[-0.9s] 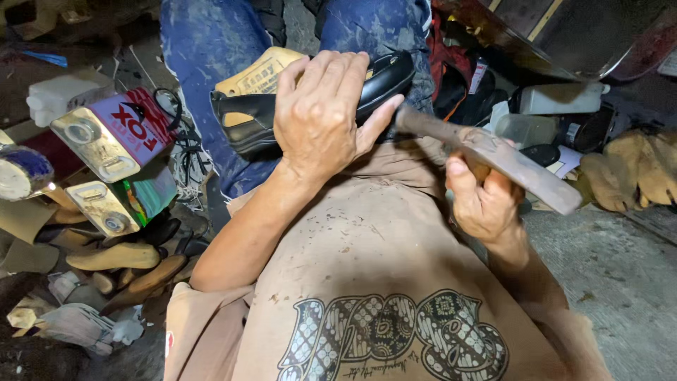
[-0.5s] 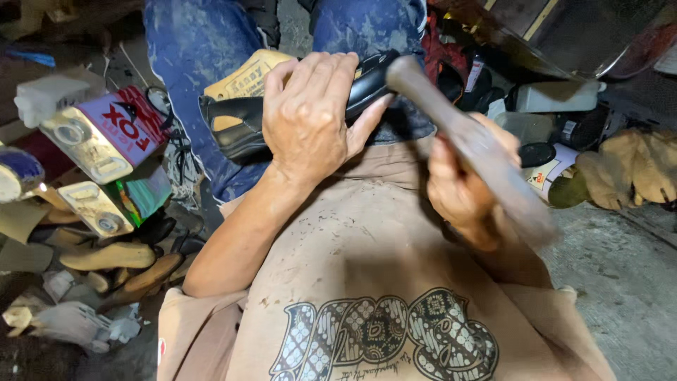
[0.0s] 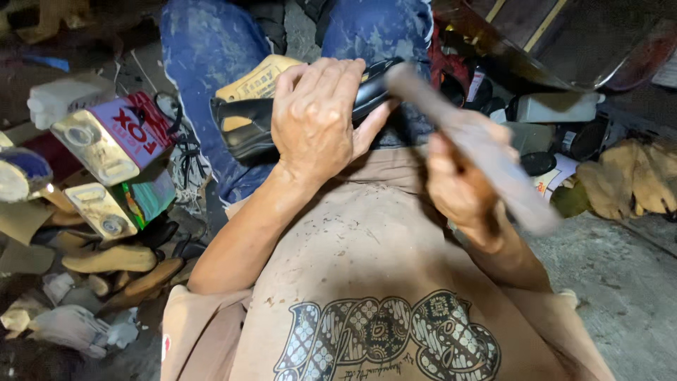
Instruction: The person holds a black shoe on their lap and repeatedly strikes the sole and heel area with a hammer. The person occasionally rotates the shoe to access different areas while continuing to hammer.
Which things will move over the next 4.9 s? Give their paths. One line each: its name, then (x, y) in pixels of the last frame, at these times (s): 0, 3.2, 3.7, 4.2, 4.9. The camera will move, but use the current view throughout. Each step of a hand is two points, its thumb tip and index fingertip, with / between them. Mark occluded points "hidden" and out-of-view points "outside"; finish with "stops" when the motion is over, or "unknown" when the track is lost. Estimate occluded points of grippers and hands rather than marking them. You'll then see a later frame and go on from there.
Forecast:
black shoe on a brown wooden last: hidden hidden (378, 156) (332, 114) (311, 127)
cobbler's hammer with wooden handle: (474, 144) (407, 148) (418, 154) (428, 161) (440, 101)
left hand: (394, 99)/(362, 64) (262, 98)/(229, 64) (385, 146)/(361, 48) (375, 136)/(363, 76) (387, 118)/(359, 73)

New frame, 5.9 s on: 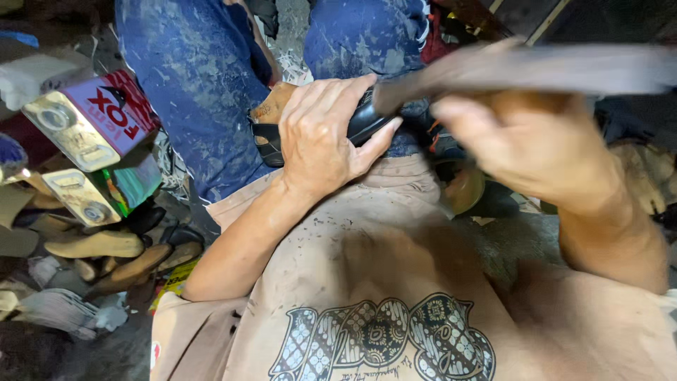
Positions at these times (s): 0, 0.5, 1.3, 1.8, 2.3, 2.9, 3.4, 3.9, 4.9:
black shoe on a brown wooden last: (323, 121) (329, 120) (347, 115) (352, 113) (352, 111) (332, 159) (307, 169) (283, 176) (285, 190)
cobbler's hammer with wooden handle: (508, 76) (493, 109) (517, 92) (490, 106) (497, 79) (514, 172) (448, 193) (452, 142) (444, 170)
left hand: (397, 116)/(374, 81) (395, 112)/(374, 82) (385, 121)/(365, 83) (388, 116)/(364, 83) (387, 118)/(366, 85) (372, 185)/(353, 134) (344, 205)/(327, 148) (309, 217)/(290, 166) (309, 232)/(299, 189)
right hand: (465, 99)/(481, 90) (438, 107)/(447, 75) (481, 104)/(480, 100) (439, 114)/(437, 93) (452, 95)/(457, 95) (472, 179)/(482, 164) (412, 201)/(415, 192) (415, 162)/(425, 146) (409, 190)/(414, 168)

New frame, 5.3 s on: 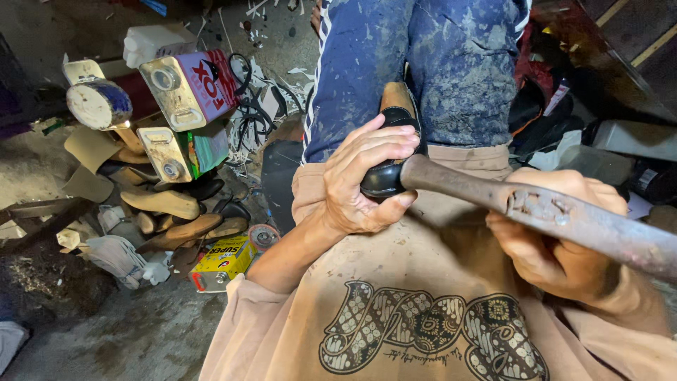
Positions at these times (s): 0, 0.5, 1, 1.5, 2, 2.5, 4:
black shoe on a brown wooden last: (389, 150) (397, 149) (382, 142) (420, 141) (455, 118) (450, 117) (454, 112)
cobbler's hammer with wooden handle: (540, 210) (497, 198) (510, 154) (591, 124) (607, 138) (584, 169) (609, 106)
left hand: (414, 196)/(408, 151) (418, 190)/(410, 146) (394, 179)/(389, 140) (466, 165)/(445, 119) (494, 143)/(487, 101) (502, 139)/(495, 98) (512, 128)/(500, 92)
right hand: (492, 211)/(494, 192) (473, 192)/(462, 168) (476, 174)/(481, 149) (554, 131)/(559, 124) (577, 141)/(551, 149) (548, 165)/(561, 147) (586, 106)/(565, 123)

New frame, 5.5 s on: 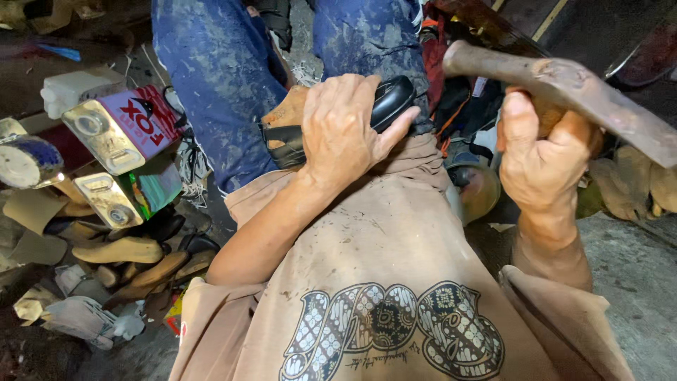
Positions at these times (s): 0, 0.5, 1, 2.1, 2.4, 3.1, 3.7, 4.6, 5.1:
black shoe on a brown wooden last: (338, 121) (341, 119) (346, 115) (344, 118) (340, 117) (351, 115) (350, 117) (359, 110) (356, 114)
cobbler's hammer with wooden handle: (556, 87) (486, 109) (532, 64) (448, 166) (483, 135) (473, 156) (481, 113) (463, 179) (458, 169)
left hand: (416, 107)/(379, 84) (414, 108)/(380, 87) (417, 107)/(384, 81) (407, 114)/(386, 79) (400, 112)/(382, 74) (406, 116)/(391, 70) (408, 119)/(392, 76) (398, 118)/(390, 73) (403, 130)/(389, 79)
right hand: (514, 101)/(526, 98) (449, 107)/(449, 88) (496, 78)/(486, 109) (424, 148)/(439, 139) (447, 145)/(464, 126) (443, 152)/(457, 137) (455, 125)/(462, 124) (417, 160)/(425, 127) (412, 148)/(418, 126)

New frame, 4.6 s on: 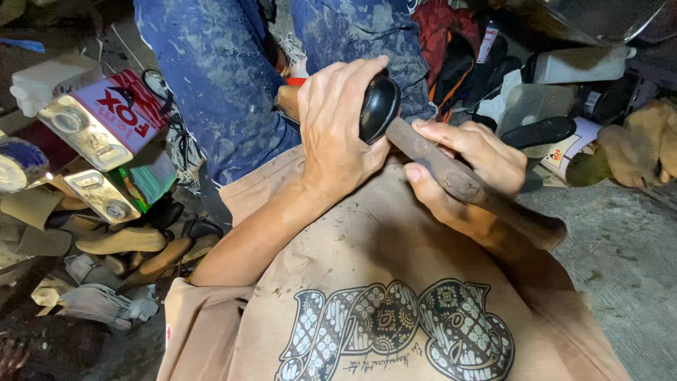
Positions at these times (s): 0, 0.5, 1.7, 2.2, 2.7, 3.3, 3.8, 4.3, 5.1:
black shoe on a brown wooden last: (349, 106) (346, 109) (350, 119) (320, 90) (323, 89) (319, 93) (317, 90) (326, 95) (345, 109)
cobbler's hammer with wooden handle: (463, 184) (458, 171) (507, 126) (454, 168) (456, 162) (490, 120) (460, 107) (439, 53) (521, 84)
left hand: (392, 112)/(382, 62) (398, 124)/(381, 68) (386, 132)/(376, 83) (372, 103)/(353, 52) (376, 116)/(358, 56) (378, 123)/(346, 67) (376, 133)/(351, 71) (377, 130)/(353, 74) (399, 121)/(380, 66)
right hand: (413, 163)/(421, 126) (408, 148)/(414, 123) (445, 129)/(433, 97) (396, 157)/(404, 118) (395, 145)/(401, 111) (419, 126)/(419, 95) (397, 127)/(390, 108) (386, 92)/(393, 92) (496, 107)/(483, 100)

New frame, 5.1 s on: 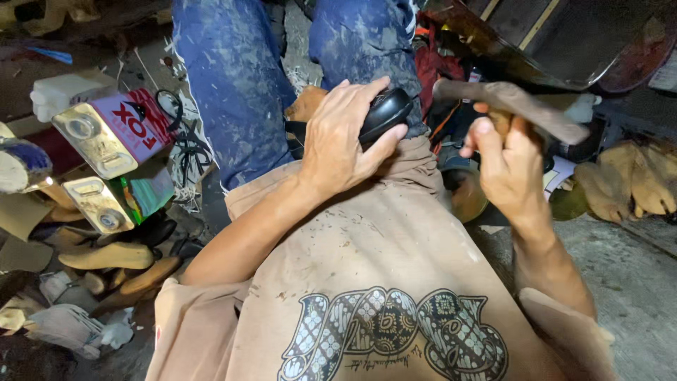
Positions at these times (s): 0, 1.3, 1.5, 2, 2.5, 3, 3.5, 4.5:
black shoe on a brown wooden last: (354, 116) (344, 122) (345, 121) (351, 115) (355, 114) (368, 109) (334, 155) (317, 163)
cobbler's hammer with wooden handle: (504, 106) (461, 110) (465, 101) (465, 79) (476, 98) (501, 72) (484, 151) (438, 162)
left hand: (401, 128)/(386, 82) (409, 119)/(388, 88) (406, 120)/(390, 87) (415, 113)/(392, 88) (415, 113)/(395, 87) (411, 124)/(392, 90) (373, 185)/(357, 136) (346, 198)/(332, 151)
right hand: (483, 124)/(472, 120) (437, 110)/(441, 96) (437, 119)/(440, 93) (447, 111)/(445, 69) (458, 114)/(457, 88) (474, 84)/(465, 113) (453, 163)/(455, 142) (416, 178)/(413, 148)

